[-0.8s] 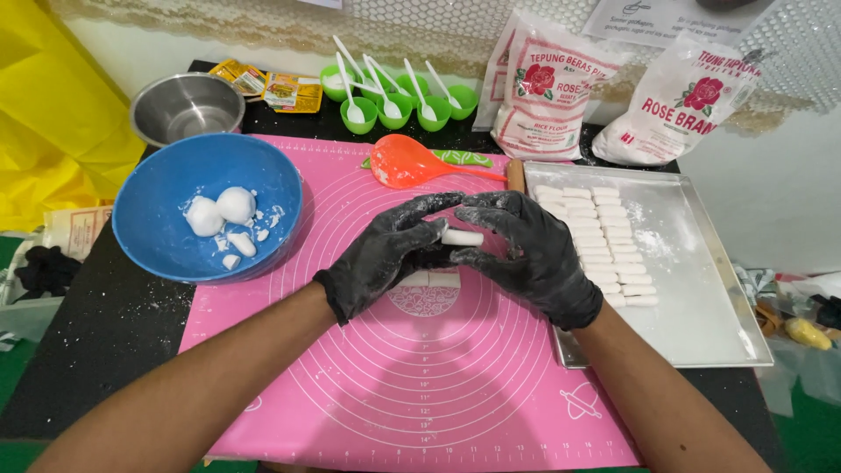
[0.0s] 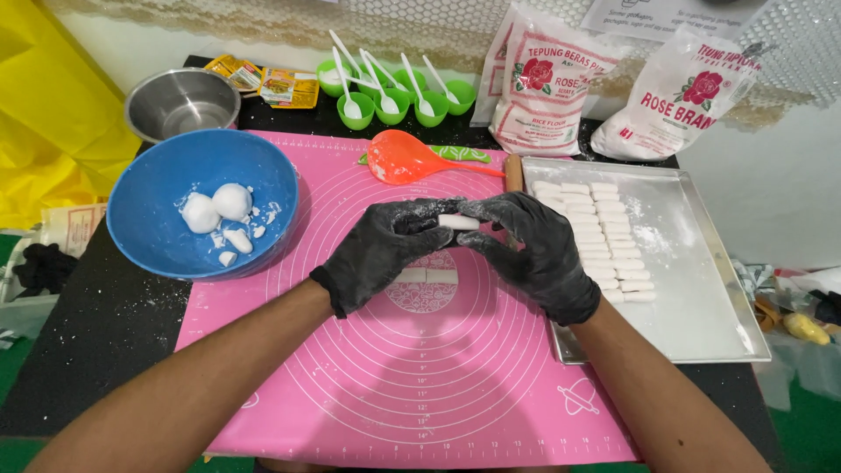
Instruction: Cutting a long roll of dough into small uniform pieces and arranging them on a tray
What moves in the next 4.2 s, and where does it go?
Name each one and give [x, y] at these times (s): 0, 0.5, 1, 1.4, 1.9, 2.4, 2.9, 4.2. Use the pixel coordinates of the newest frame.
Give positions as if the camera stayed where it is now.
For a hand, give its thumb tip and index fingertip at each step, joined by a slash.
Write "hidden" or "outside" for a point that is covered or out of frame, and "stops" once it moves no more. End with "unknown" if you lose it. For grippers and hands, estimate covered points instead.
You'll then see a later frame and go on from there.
left hand: [456, 224]/[463, 194] [452, 235]/[457, 199] [456, 237]/[463, 193] [449, 229]/[456, 189] [436, 212]/[455, 191] [442, 212]/[464, 192] [433, 205]/[451, 186] [445, 216]/[461, 183]

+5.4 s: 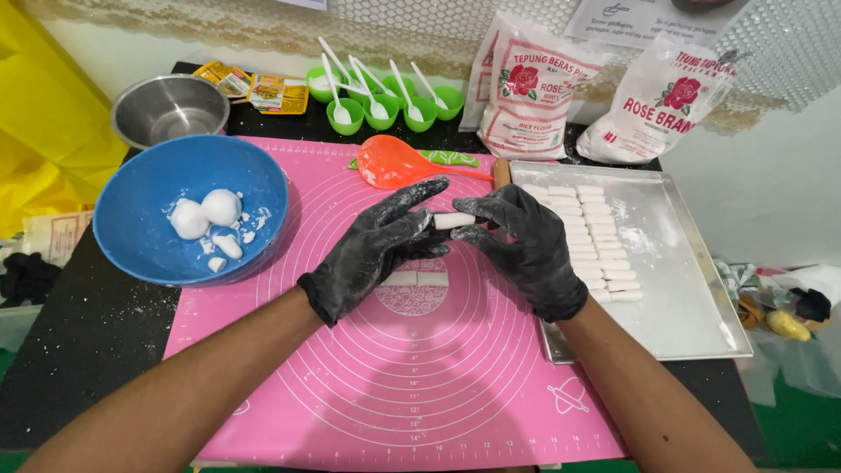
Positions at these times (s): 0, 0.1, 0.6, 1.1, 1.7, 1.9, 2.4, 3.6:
left hand: [425, 214]/[440, 182] [431, 217]/[446, 184] [439, 231]/[445, 184] [441, 230]/[448, 186] [440, 232]/[447, 190] stops
right hand: [460, 229]/[472, 202] [461, 228]/[472, 201] [459, 233]/[468, 204] [457, 236]/[465, 206] [454, 240]/[461, 209] [453, 241]/[462, 208] [451, 241]/[458, 212] [449, 243]/[454, 219]

